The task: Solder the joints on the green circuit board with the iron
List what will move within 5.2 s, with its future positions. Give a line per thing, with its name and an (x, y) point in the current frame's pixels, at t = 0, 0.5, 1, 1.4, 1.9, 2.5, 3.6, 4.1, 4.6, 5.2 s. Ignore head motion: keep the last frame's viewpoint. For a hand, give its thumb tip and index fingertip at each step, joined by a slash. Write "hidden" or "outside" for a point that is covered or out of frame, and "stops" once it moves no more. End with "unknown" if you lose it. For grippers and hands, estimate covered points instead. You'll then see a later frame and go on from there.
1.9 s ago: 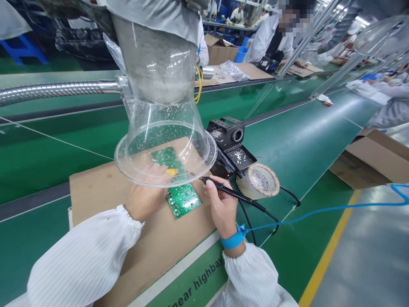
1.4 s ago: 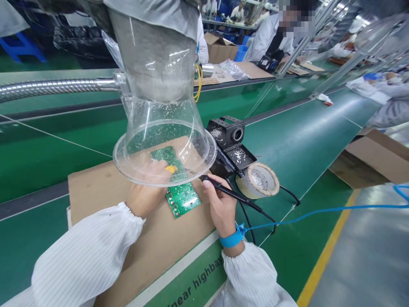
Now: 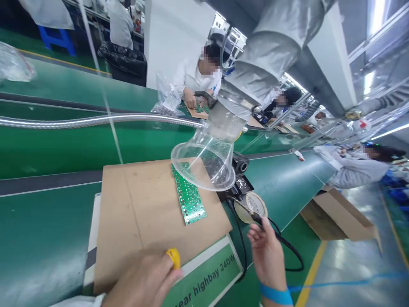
black soldering iron: (258, 219) (271, 223) (249, 213) (229, 204) (223, 198) (224, 199) (228, 206) (228, 210) (225, 211) (224, 212)
thin solder wire: (139, 235) (132, 232) (125, 206) (122, 215) (110, 206) (121, 176) (113, 182) (139, 194) stops
brown cardboard sheet: (163, 218) (163, 218) (163, 218) (163, 218) (163, 218) (162, 222) (161, 237) stops
left hand: (177, 268)/(162, 282) (180, 266)/(162, 274) (164, 233)/(154, 237) (155, 226)/(150, 235) (154, 214)/(155, 216) (154, 183)/(150, 185) (147, 187)/(143, 191) (180, 208)/(170, 214) (173, 205)/(175, 208) (174, 204)/(174, 209)
right hand: (262, 218)/(256, 217) (271, 219)/(270, 223) unknown

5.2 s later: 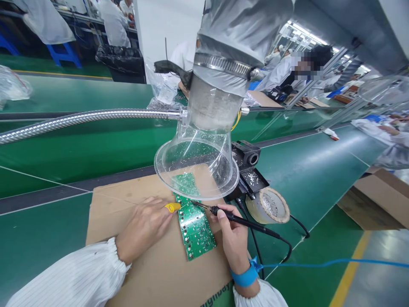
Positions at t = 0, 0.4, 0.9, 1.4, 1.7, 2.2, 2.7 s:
left hand: (172, 210)/(173, 215) (172, 211)/(173, 214) (173, 210)/(174, 214) (172, 205)/(157, 214) (172, 201)/(160, 212) (174, 199)/(165, 211) (173, 198)/(164, 210)

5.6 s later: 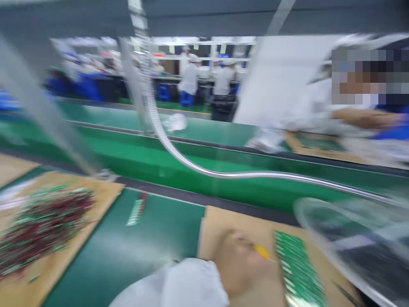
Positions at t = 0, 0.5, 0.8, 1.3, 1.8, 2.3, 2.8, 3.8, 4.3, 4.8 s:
thin solder wire: hidden hidden hidden (249, 236) (243, 234) (247, 234) (248, 233) (257, 239) stops

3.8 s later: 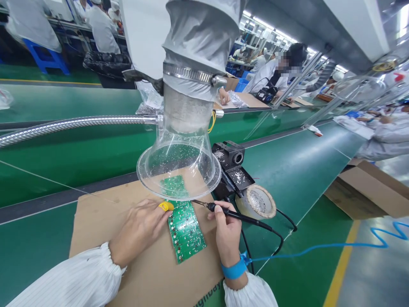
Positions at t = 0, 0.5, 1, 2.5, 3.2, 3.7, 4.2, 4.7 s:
black soldering iron: (229, 212) (228, 212) (228, 212) (227, 210) (226, 209) (226, 210) (225, 208) (224, 206)
thin solder wire: (127, 205) (127, 206) (127, 204) (135, 198) (133, 198) (131, 197) (115, 196) (116, 198)
left hand: (170, 211)/(169, 211) (169, 211)/(167, 214) (171, 210)/(165, 215) (177, 202)/(167, 212) (175, 201)/(173, 202) (173, 197)/(170, 199) (159, 192)/(149, 205) (153, 191)/(146, 206)
right hand: (218, 204)/(214, 204) (217, 205)/(214, 204) (217, 204)/(215, 204) (217, 202)/(214, 201) (215, 201)/(212, 200) (217, 202)/(215, 200) (217, 201)/(215, 199) (213, 196)/(210, 194)

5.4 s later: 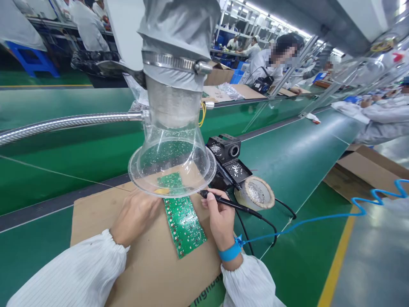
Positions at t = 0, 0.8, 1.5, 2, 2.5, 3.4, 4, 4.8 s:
black soldering iron: (221, 200) (219, 200) (219, 199) (220, 200) (218, 199) (218, 199) (216, 199) (218, 191)
thin solder wire: (125, 189) (129, 191) (128, 192) (129, 191) (131, 190) (131, 190) (113, 198) (109, 198)
left hand: (159, 195)/(163, 199) (162, 196)/(168, 194) (162, 193)/(168, 192) (165, 191)/(170, 191) (168, 190)/(174, 188) (166, 190)/(172, 189) (153, 195)/(150, 203) (150, 200)/(154, 202)

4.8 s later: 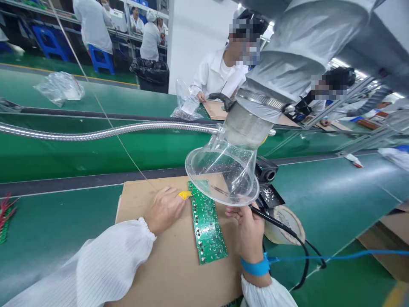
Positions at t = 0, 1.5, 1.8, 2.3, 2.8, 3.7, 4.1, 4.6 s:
black soldering iron: (252, 209) (245, 212) stops
left hand: (185, 197)/(186, 201) (191, 192)/(188, 194) (190, 192)/(186, 195) (191, 192)/(189, 193) (184, 186)/(180, 189) (184, 189)/(176, 192) stops
right hand: (242, 200)/(238, 199) (225, 200)/(224, 196) stops

